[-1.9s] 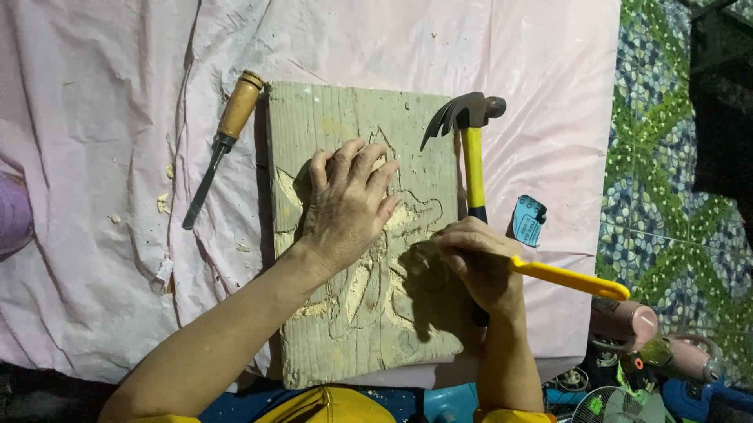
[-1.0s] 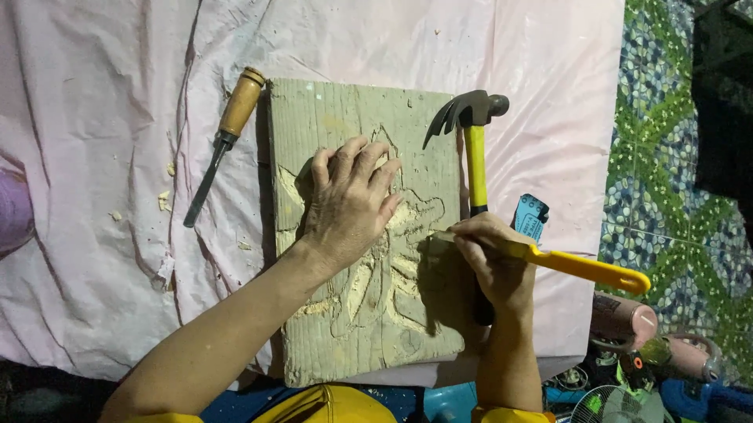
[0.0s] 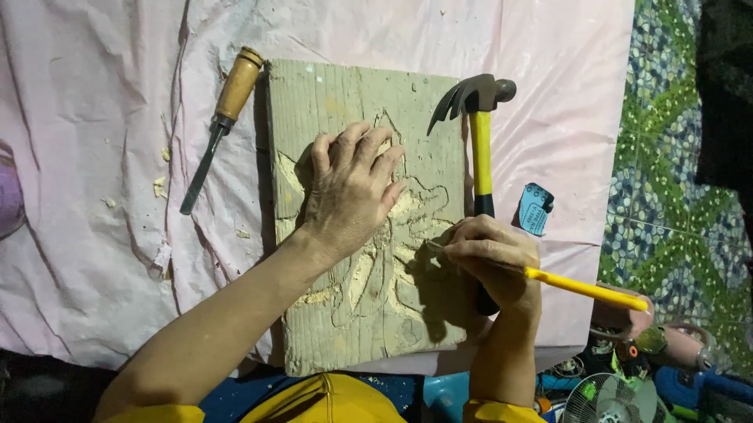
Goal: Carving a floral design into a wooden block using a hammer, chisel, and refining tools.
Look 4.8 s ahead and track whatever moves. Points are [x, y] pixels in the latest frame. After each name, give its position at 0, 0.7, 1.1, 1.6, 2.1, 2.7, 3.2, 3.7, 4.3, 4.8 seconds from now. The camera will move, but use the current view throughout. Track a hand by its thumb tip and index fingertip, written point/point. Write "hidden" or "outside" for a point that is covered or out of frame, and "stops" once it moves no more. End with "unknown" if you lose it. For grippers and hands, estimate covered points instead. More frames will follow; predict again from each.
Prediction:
yellow-handled knife: [534, 274] [543, 271] [542, 272] [552, 270] [567, 262] [550, 255] [567, 248] [566, 261] [607, 273] [511, 154]
right hand: [458, 262]/[447, 257] [452, 261]/[451, 260] [454, 259]/[452, 261] [461, 257]/[461, 258] [472, 245]/[473, 249] [462, 235]/[456, 229] [478, 230]/[473, 230] [474, 246]/[467, 242] [515, 234]/[508, 234] [498, 203]/[506, 189]

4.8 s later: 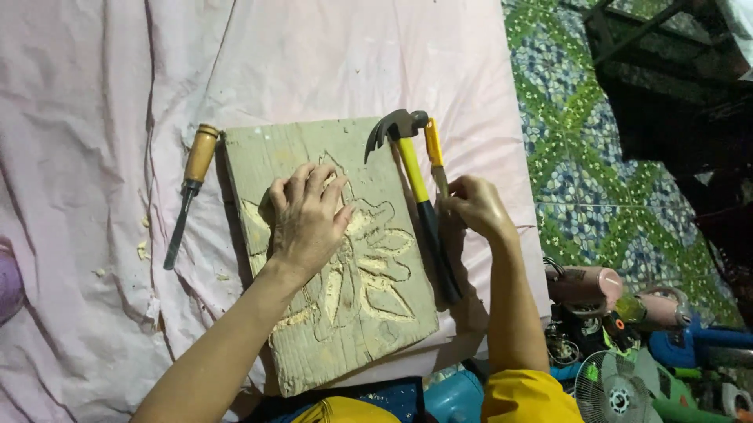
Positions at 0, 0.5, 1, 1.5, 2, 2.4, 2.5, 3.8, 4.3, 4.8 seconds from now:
small blue and black piece of sandpaper: [466, 205] [473, 209] [455, 215] [433, 222] [406, 231] [401, 238] [406, 236] [409, 245] [417, 244] [393, 263]
right hand: [439, 207]/[443, 194] [470, 204]/[486, 192] [389, 237]/[380, 236] [398, 230]/[393, 235] [395, 232]/[409, 211] [406, 243]/[395, 222] [412, 237]/[398, 222] [418, 242]/[399, 234] [428, 244]/[409, 234] [409, 263]/[384, 249]

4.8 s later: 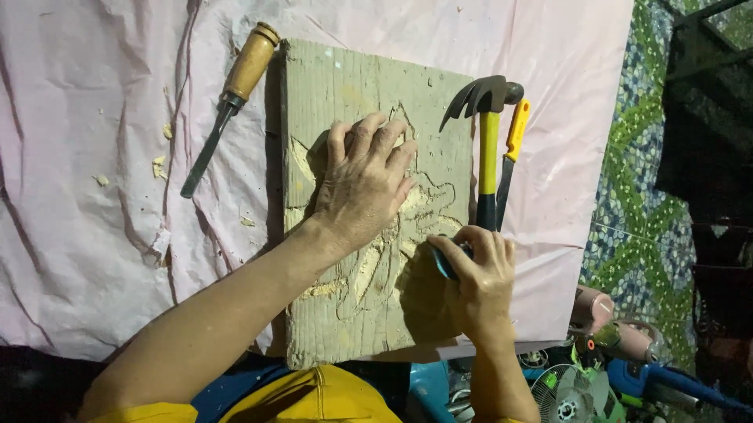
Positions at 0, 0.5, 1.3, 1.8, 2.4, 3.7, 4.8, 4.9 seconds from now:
small blue and black piece of sandpaper: [444, 261] [446, 257] [440, 252] [468, 254] [463, 249] [440, 257] [445, 220] [439, 221]
right hand: [456, 262]/[435, 240] [453, 253]/[434, 241] [445, 253]/[430, 243] [472, 254]/[465, 247] [469, 240]/[453, 231] [441, 251]/[433, 241] [432, 221]/[440, 205] [435, 212]/[433, 204]

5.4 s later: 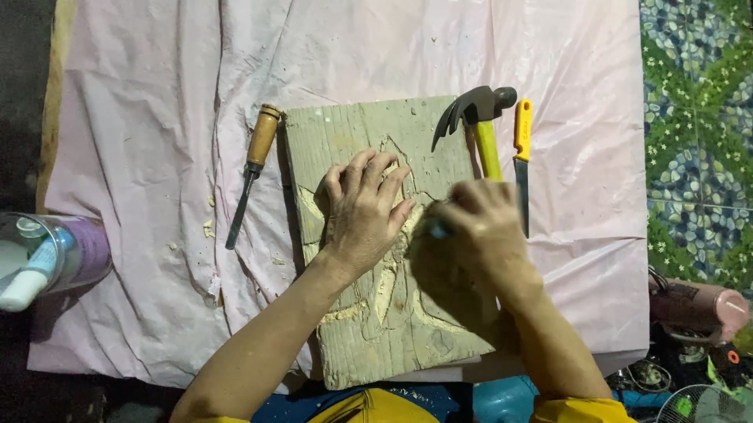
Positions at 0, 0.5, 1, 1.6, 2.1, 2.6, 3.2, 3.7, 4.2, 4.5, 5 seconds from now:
small blue and black piece of sandpaper: [438, 229] [432, 231] [427, 233] [434, 237] [433, 228] [414, 257] [452, 229] [431, 226] [427, 229] [420, 236] [427, 229]
left hand: [413, 201]/[405, 172] [407, 198]/[403, 173] [408, 200]/[406, 173] [397, 187]/[400, 172] [397, 189]/[402, 172] [395, 187]/[401, 174] [395, 187]/[401, 173] [397, 189]/[401, 172] stops
right hand: [436, 214]/[437, 219] [430, 224]/[437, 221] [413, 240]/[424, 215] [432, 225]/[421, 224] [437, 229]/[427, 211] [416, 268]/[406, 240] [456, 223]/[448, 215] [439, 227]/[426, 209] [438, 229]/[422, 210] [430, 238]/[415, 217] [435, 232]/[424, 216]

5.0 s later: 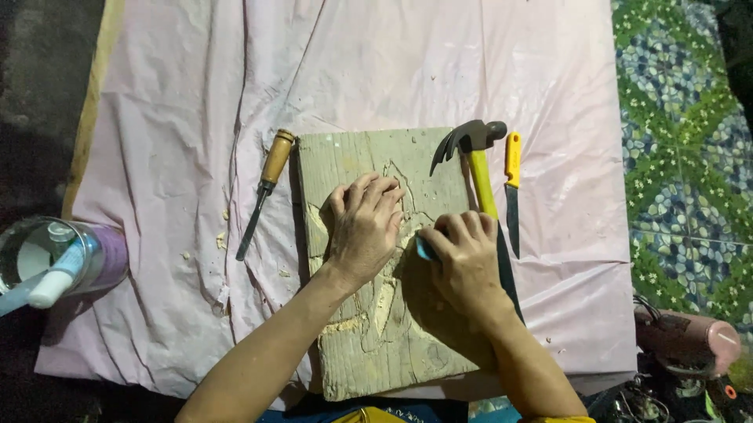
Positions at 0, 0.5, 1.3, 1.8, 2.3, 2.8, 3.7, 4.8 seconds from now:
small blue and black piece of sandpaper: [425, 247] [425, 255] [420, 260] [425, 252] [419, 252] [479, 241] [436, 327] [454, 280]
left hand: [400, 212]/[401, 194] [351, 197]/[346, 177] stops
right hand: [432, 250]/[422, 234] [434, 255]/[423, 247] [424, 258]/[413, 247] [434, 251]/[420, 239] [426, 251]/[414, 242] [468, 238]/[454, 225] [428, 330]/[417, 323] [460, 278]/[442, 265]

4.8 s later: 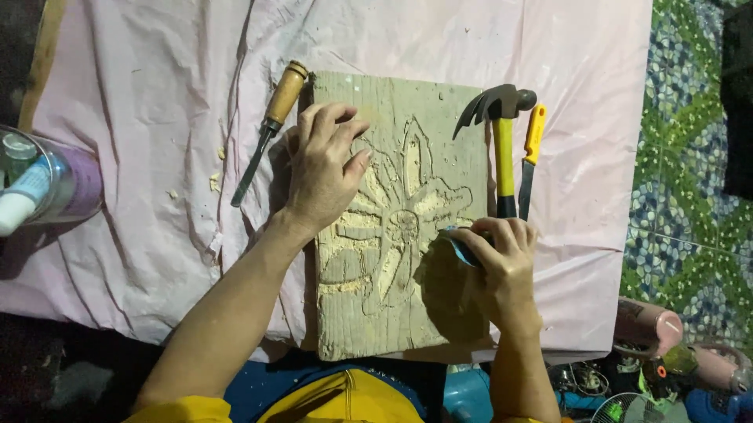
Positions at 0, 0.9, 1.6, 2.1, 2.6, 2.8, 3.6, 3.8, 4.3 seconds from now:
small blue and black piece of sandpaper: [465, 250] [481, 256] [470, 236] [480, 245] [471, 259] [473, 257] [460, 278] [548, 229] [538, 236]
right hand: [470, 250]/[454, 234] [488, 263]/[477, 247] [480, 238]/[468, 224] [490, 254]/[481, 232] [479, 262]/[468, 246] [477, 260]/[470, 246] [462, 273]/[456, 264] [552, 236]/[544, 217] [520, 166]/[539, 149]

